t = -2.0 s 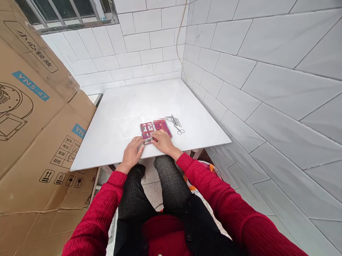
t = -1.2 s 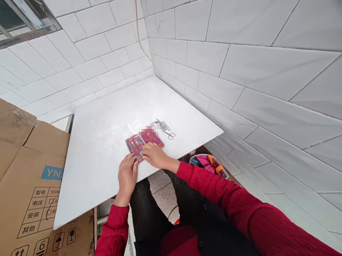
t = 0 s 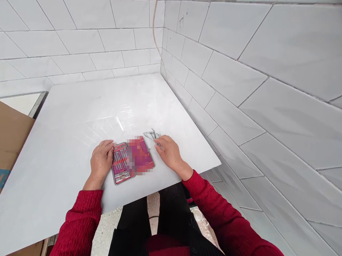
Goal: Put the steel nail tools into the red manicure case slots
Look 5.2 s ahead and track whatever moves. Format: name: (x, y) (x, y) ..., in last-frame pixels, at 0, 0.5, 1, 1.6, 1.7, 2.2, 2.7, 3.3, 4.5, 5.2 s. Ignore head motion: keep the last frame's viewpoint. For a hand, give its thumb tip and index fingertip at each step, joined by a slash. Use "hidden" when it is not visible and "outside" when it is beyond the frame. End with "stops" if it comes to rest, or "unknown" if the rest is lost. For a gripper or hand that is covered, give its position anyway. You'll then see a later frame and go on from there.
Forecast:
flat steel tweezers: hidden hidden hidden (162, 139) (161, 139) (145, 148) (145, 147) (144, 148) (144, 171) (145, 148)
thin steel nail pick: hidden (161, 140) hidden hidden hidden (168, 140) stops
left hand: (112, 147)/(117, 146) (111, 148)/(117, 146) (118, 154)/(126, 149) (114, 154)/(121, 151) (113, 157)/(121, 154) (134, 191)/(138, 182) (139, 190)/(143, 180) (139, 190)/(145, 180) (145, 175)/(148, 180) (139, 185)/(145, 178)
right hand: (156, 146)/(152, 143) (163, 141)/(162, 143) (165, 141)/(163, 142) (164, 144)/(165, 143) (164, 143)/(164, 145) (142, 152)/(141, 139) (142, 145)/(141, 140) (141, 144)/(141, 142) (135, 170)/(137, 168) (139, 141)/(144, 141)

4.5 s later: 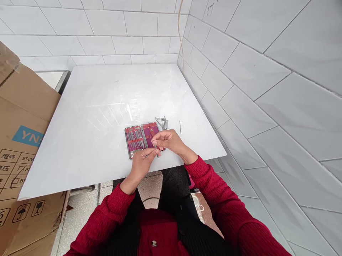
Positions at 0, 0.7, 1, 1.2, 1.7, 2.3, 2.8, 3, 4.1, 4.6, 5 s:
flat steel tweezers: (157, 146) (158, 130) (157, 130) (157, 131) (156, 133) (157, 134) hidden hidden hidden hidden hidden
thin steel nail pick: (180, 127) (180, 127) (180, 127) (180, 127) (180, 127) (180, 127) (182, 125) (179, 126) (158, 131) stops
left hand: (159, 149)/(160, 156) (151, 159)/(156, 155) stops
right hand: (152, 142)/(152, 143) (154, 122)/(157, 124) (155, 122)/(157, 124) (155, 123)/(156, 125) (156, 126)/(154, 128) (159, 130)/(155, 131) (179, 123)/(182, 125) (183, 126)/(182, 126) (159, 127)/(155, 123) (158, 127)/(154, 123) (158, 129)/(153, 125)

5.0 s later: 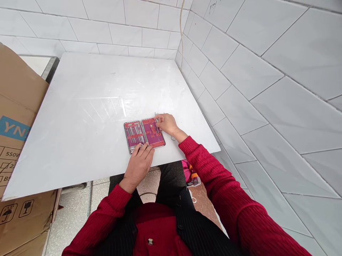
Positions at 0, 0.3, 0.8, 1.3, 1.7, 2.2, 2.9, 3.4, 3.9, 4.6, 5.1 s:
small steel scissors: (173, 137) hidden hidden hidden (170, 133) (175, 130) stops
slim steel nail clipper: (166, 121) (166, 121) (166, 121) (166, 121) (166, 121) (166, 121) (166, 121) (166, 121) (161, 121) (159, 124) (158, 126)
right hand: (158, 124)/(153, 121) (158, 126)/(153, 124) (156, 127)/(155, 127) (164, 125)/(162, 122) (171, 129)/(169, 127) (172, 132)/(170, 129) (174, 130)/(171, 128) (168, 121)/(167, 124) (160, 118)/(162, 122) (153, 118)/(159, 120) (155, 124)/(157, 125)

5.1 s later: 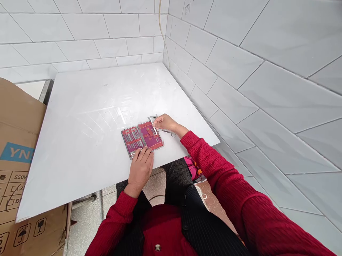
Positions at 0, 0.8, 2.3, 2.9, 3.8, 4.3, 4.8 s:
left hand: (151, 158)/(155, 154) (151, 158)/(155, 153) (151, 159)/(155, 154) (146, 143)/(150, 139) (148, 130)/(150, 132) (149, 130)/(150, 133) (147, 128)/(150, 129)
right hand: (151, 127)/(154, 128) (152, 125)/(150, 120) (158, 119)/(160, 121) (159, 114)/(159, 117) (150, 118)/(147, 109) (151, 121)/(146, 115) (151, 123)/(146, 120)

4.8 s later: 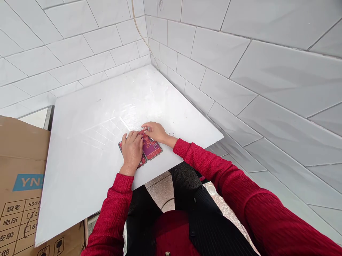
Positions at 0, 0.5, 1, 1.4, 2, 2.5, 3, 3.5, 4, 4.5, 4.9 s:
steel cuticle nipper: (143, 133) (143, 136) (143, 143) stops
small steel nail clipper: hidden hidden (147, 124) (146, 126) (146, 129) (142, 135) (142, 134) (143, 136) hidden hidden hidden
left hand: (141, 138)/(145, 138) (140, 142)/(144, 140) (134, 145)/(140, 142) (145, 148)/(148, 144) (147, 148)/(150, 144) (148, 148)/(150, 144) (148, 149)/(150, 144) (148, 149)/(150, 144) (143, 149)/(146, 144) (137, 171)/(139, 164) (134, 169)/(135, 163)
right hand: (146, 131)/(141, 129) (147, 130)/(142, 132) (150, 122)/(149, 124) (151, 123)/(150, 126) (148, 127)/(147, 127) (144, 132)/(143, 132) (143, 132)/(143, 134) (142, 133)/(142, 137) (150, 124)/(146, 123) (172, 136)/(170, 135) (159, 131)/(162, 130)

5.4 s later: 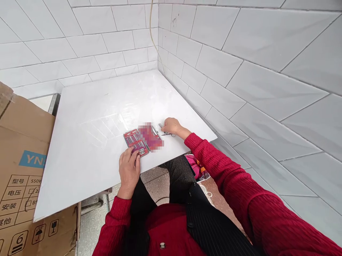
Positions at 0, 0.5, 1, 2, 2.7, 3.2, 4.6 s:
small steel scissors: (169, 134) (169, 134) (169, 134) (170, 133) (167, 135) (166, 138) (152, 140)
large steel nail clipper: (161, 128) (155, 135) (148, 139) stops
left hand: (138, 156)/(139, 152) (138, 157)/(139, 152) (138, 157)/(139, 153) (139, 158)/(141, 153) (136, 159)/(137, 154) (135, 162)/(136, 156) (134, 163)/(135, 157)
right hand: (162, 130)/(165, 131) (158, 138)/(158, 137) (151, 143)/(152, 143) (174, 135)/(173, 135) (172, 137)/(174, 137) (171, 141)/(172, 142) (153, 147)/(157, 146)

